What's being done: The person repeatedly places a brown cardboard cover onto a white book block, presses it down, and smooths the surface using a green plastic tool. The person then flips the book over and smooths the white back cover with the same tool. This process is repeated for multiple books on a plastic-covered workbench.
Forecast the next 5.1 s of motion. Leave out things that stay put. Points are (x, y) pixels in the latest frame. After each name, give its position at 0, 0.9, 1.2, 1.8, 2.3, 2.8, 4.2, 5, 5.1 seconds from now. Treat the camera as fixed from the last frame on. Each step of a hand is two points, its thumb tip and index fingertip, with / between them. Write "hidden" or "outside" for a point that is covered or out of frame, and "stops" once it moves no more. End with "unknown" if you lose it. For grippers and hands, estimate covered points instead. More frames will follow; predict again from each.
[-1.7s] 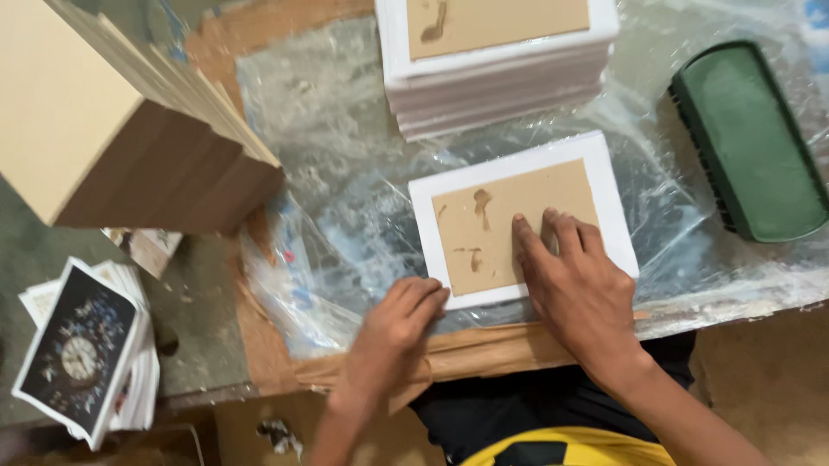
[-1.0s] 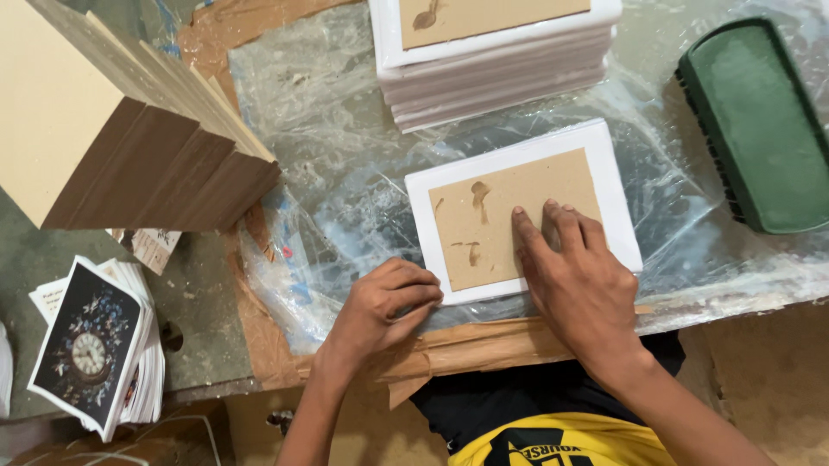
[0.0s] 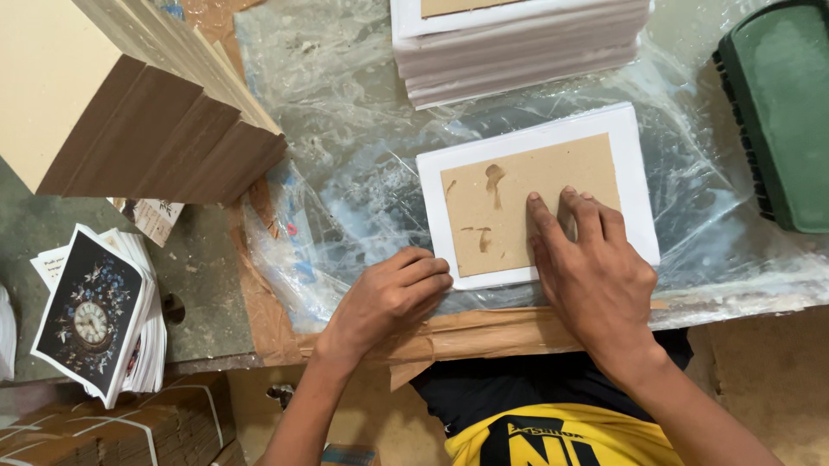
brown cardboard on white sheet: (531, 205) (532, 202) (523, 204) (529, 219) (540, 196) outside outside stops
stack of white paper sheets: (536, 199) (536, 199) (536, 199) (536, 199) (536, 199) (536, 199) (540, 194) (536, 171) (537, 169)
left hand: (440, 293)/(446, 280) (447, 296)/(451, 269) (452, 276)/(414, 239) (473, 259)/(422, 162) (480, 238)/(430, 158) outside (459, 227)/(423, 179) (426, 242)/(404, 190) (428, 241)/(407, 191)
right hand: (538, 239)/(534, 197) (541, 237)/(535, 197) (541, 239)/(539, 198) (537, 353)/(521, 307) (627, 237)/(628, 172) outside (633, 206)/(672, 129) (660, 220)/(666, 156) (662, 220)/(668, 155)

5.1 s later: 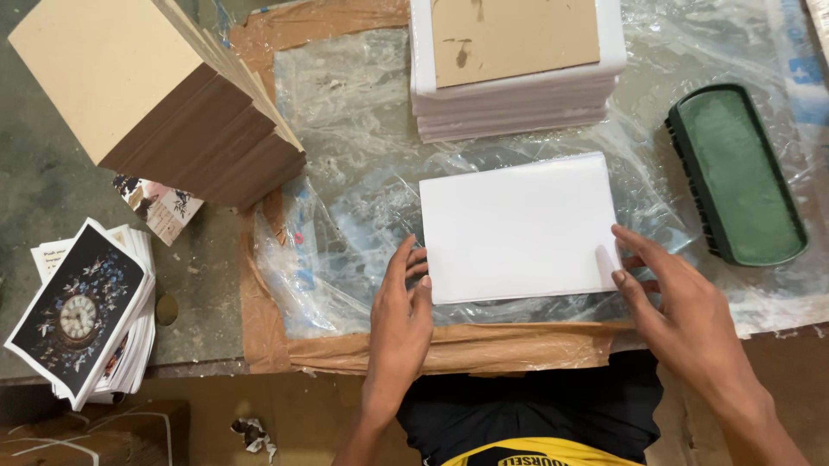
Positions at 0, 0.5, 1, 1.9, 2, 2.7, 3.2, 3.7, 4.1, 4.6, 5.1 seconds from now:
green plastic brush: (737, 175) (786, 172) outside (796, 165) (740, 169) (738, 164) (806, 158) outside outside (749, 189) (826, 182)
stack of white paper sheets: (519, 229) (543, 244) stops
left hand: (422, 284)/(407, 238) (457, 298)/(460, 222) (466, 296)/(467, 224) (462, 291)/(471, 214) (462, 291)/(469, 214) (466, 288)/(472, 212) (466, 290)/(471, 213) (466, 289)/(472, 212) (470, 290)/(473, 213) stops
right hand: (621, 277)/(623, 226) (754, 224)/(805, 166) outside (751, 232)/(810, 129) (703, 227)/(748, 146) (718, 210)/(743, 150) (777, 202)/(817, 143) outside outside (713, 229)/(748, 173) (769, 233)/(808, 181)

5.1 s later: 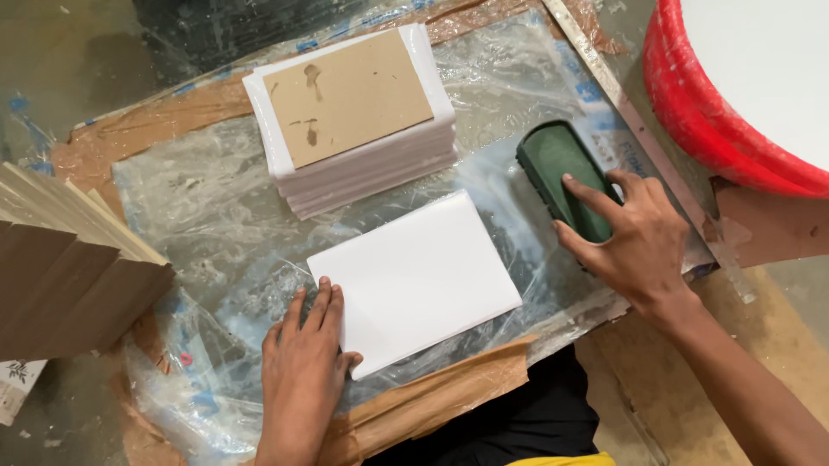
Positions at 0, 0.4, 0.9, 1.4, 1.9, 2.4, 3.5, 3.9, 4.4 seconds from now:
green plastic brush: (570, 185) (589, 182) (625, 165) (439, 250) (549, 236) (262, 362) (541, 205) stops
brown cardboard cover: hidden hidden hidden outside outside outside outside (412, 294) (405, 301)
left hand: (356, 360)/(334, 281) (351, 362)/(333, 284) (348, 369)/(330, 289) (353, 370)/(334, 292) (397, 371)/(388, 302) (556, 358)/(545, 312) outside (376, 358)/(380, 318) (381, 379)/(387, 331)
right hand: (556, 229)/(561, 186) (583, 217)/(591, 175) (609, 201)/(626, 162) (423, 293)/(420, 218) (512, 260)/(528, 198) (268, 404)/(252, 334) (481, 304)/(471, 277) (472, 294)/(469, 264) (461, 298)/(452, 265)

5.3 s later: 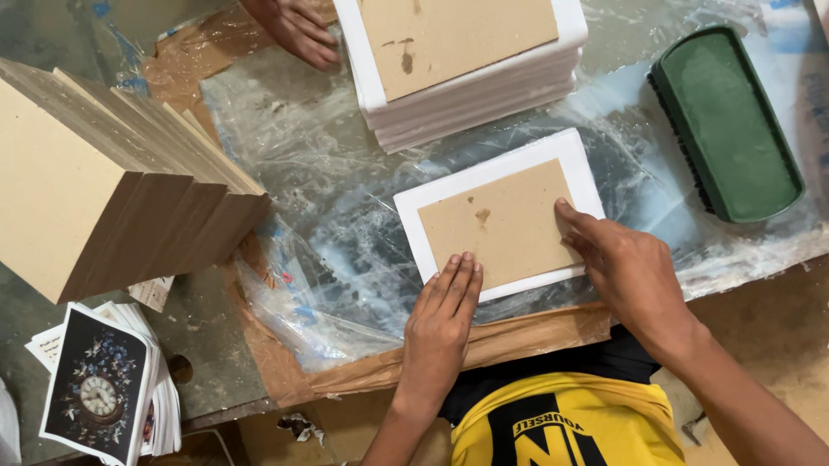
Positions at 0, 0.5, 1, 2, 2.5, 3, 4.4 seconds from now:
brown cardboard cover: (500, 229) (501, 232) (505, 228) (502, 223) (504, 228) (512, 235) (444, 14)
left hand: (460, 306)/(476, 263) (462, 308)/(478, 267) (442, 274)/(419, 237) (460, 263)/(411, 218) (455, 268)/(411, 214) (458, 268)/(413, 202) (220, 364)/(102, 358)
right hand: (572, 244)/(562, 204) (574, 247)/(565, 207) (547, 235)/(540, 199) (503, 262)/(497, 221) (585, 297)/(579, 259) (584, 237)/(594, 154) outside

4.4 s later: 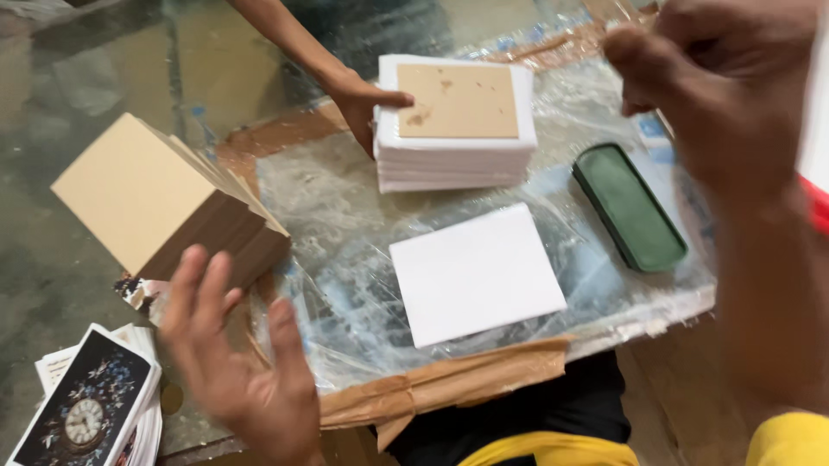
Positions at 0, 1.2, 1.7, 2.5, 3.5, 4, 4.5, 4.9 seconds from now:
green plastic brush: (630, 207) (630, 207) (630, 207) (601, 181) (560, 224) (501, 220) (620, 194) (620, 194)
brown cardboard cover: (132, 193) (132, 193) (132, 193) (132, 193) (132, 193) (132, 193) (119, 147) (412, 203)
left hand: (287, 299)/(226, 266) (261, 373)/(231, 362) (257, 377)/(245, 372) (420, 317)/(406, 260) (580, 341)/(589, 294) (453, 346)/(437, 309) (180, 150)/(124, 178) (352, 279)/(371, 245)
right hand: (616, 68)/(626, 101) (439, 461)/(426, 441) (426, 445)/(406, 405) (556, 218)/(570, 165) (521, 250)/(565, 196) (490, 250)/(506, 197) (550, 251)/(550, 213) (552, 255)/(540, 233)

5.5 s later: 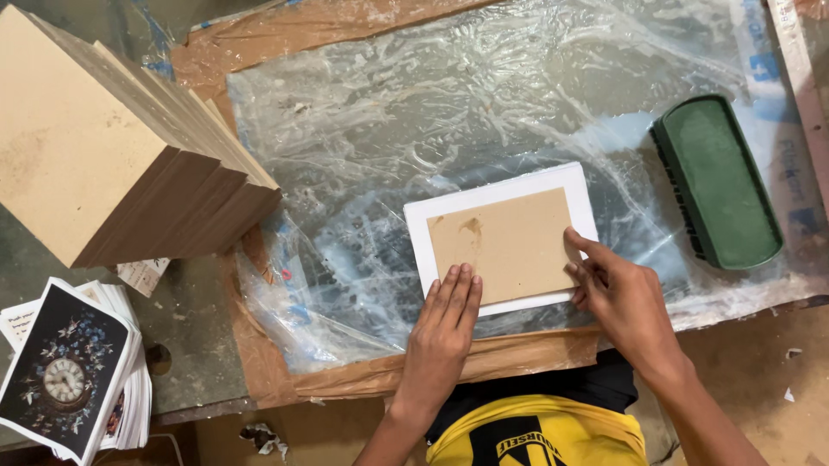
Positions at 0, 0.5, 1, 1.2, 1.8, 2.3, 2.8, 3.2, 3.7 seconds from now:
green plastic brush: (716, 181) (716, 181) (716, 181) (716, 181) (716, 181) (716, 181) (716, 181) (690, 176) (616, 246)
brown cardboard cover: (503, 250) (514, 249) (511, 257) (509, 259) (521, 262) (503, 188) (479, 66) (458, 73) (458, 73)
left hand: (460, 315)/(476, 275) (437, 281)/(420, 251) (430, 269)/(417, 254) (424, 256)/(415, 256) (463, 283)/(424, 217) (446, 211)/(411, 150) (433, 107)/(381, 47) (433, 292)/(416, 216) (415, 293)/(418, 234)
right hand: (576, 272)/(572, 231) (561, 260)/(561, 229) (514, 275)/(506, 242) (506, 282)/(502, 242) (558, 253)/(596, 202) (564, 192)/(562, 156) (541, 94)/(592, 18) (659, 221)/(696, 150) (568, 264)/(607, 198)

